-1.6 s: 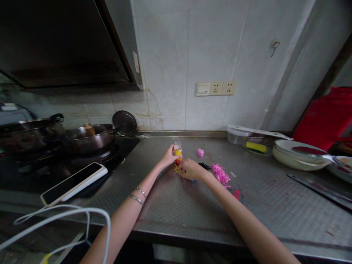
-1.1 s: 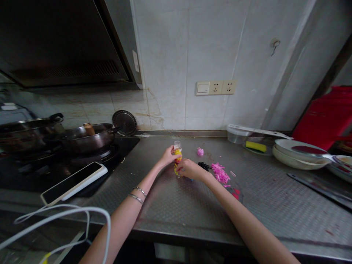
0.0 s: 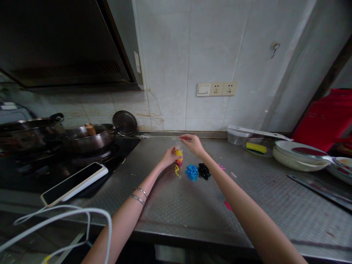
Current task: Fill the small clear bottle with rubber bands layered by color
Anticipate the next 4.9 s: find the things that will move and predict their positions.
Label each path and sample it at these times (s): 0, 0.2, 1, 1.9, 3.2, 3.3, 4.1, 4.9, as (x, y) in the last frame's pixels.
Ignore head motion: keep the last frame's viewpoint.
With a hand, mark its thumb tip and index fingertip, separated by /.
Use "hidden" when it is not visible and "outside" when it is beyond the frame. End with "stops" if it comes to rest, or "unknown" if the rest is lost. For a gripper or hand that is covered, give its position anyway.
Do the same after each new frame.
bunch of yellow rubber bands: (177, 170) (177, 170) (180, 175) (177, 173) (178, 142) (178, 143) hidden hidden
right hand: (182, 139)/(179, 138) (181, 150)/(178, 150) (182, 170)/(175, 173) (180, 172)/(175, 175) (181, 141)/(177, 141) (180, 141)/(177, 142) (176, 178)/(175, 179) (180, 141)/(179, 141)

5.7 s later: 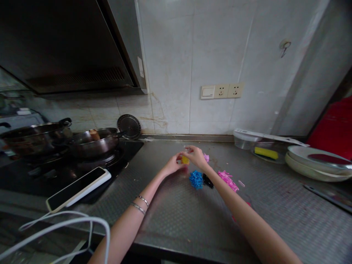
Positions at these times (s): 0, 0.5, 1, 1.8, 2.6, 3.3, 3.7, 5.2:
small clear bottle: (185, 159) (198, 159) (197, 156) (197, 154) (197, 155) (197, 155) (197, 156) (184, 148)
left hand: (188, 165)/(185, 155) (186, 166)/(185, 162) (192, 169)/(195, 169) (195, 177)/(196, 176) (193, 147)/(193, 147) (197, 145)/(199, 145) (197, 147)/(199, 146) (187, 148)/(187, 145)
right hand: (183, 152)/(185, 148) (195, 152)/(197, 147) (196, 157)/(198, 156) (196, 158)/(198, 157) (196, 161)/(198, 159) (196, 161)/(198, 160) (196, 161)/(198, 159) (196, 156)/(192, 156)

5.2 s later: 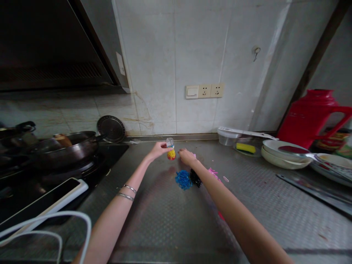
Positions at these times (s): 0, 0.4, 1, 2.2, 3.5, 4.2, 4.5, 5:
small clear bottle: (171, 149) (171, 149) (176, 153) (178, 156) stops
small bunch of blue rubber bands: hidden hidden hidden hidden hidden (180, 161) (180, 142) (175, 142)
left hand: (173, 149)/(173, 146) (174, 150)/(174, 147) (179, 155)/(179, 152) (180, 160)/(180, 154) stops
right hand: (183, 156)/(179, 156) (182, 155)/(180, 156) (183, 140)/(180, 139) (185, 159)/(180, 158) (183, 174)/(178, 175) (181, 161)/(179, 159) (181, 143)/(179, 141) (176, 142)/(174, 140)

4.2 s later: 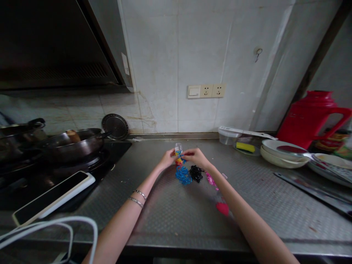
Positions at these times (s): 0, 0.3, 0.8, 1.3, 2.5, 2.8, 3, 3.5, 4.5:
small bunch of blue rubber bands: (181, 158) (181, 140) (177, 139) (178, 142) hidden hidden hidden hidden hidden
right hand: (182, 157)/(180, 156) (182, 140)/(181, 139) (177, 139)/(176, 138) (179, 141)/(177, 139) (183, 144)/(181, 143) (195, 165)/(192, 165) (195, 166)/(192, 165) (194, 166)/(192, 167) (182, 145)/(181, 143)

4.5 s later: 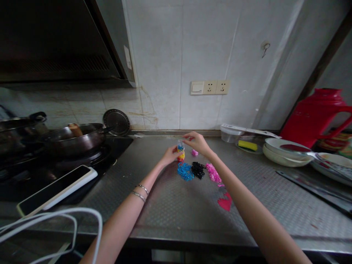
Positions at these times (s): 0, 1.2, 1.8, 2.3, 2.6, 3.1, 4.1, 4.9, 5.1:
small bunch of blue rubber bands: hidden hidden hidden hidden hidden hidden hidden (181, 160) (182, 144)
right hand: (184, 141)/(183, 139) (191, 160)/(187, 161) (187, 163)/(181, 164) (192, 163)/(188, 164) (187, 164)/(179, 164) (187, 171)/(184, 167) (181, 169)/(178, 169) (183, 160)/(180, 159) (185, 145)/(182, 144)

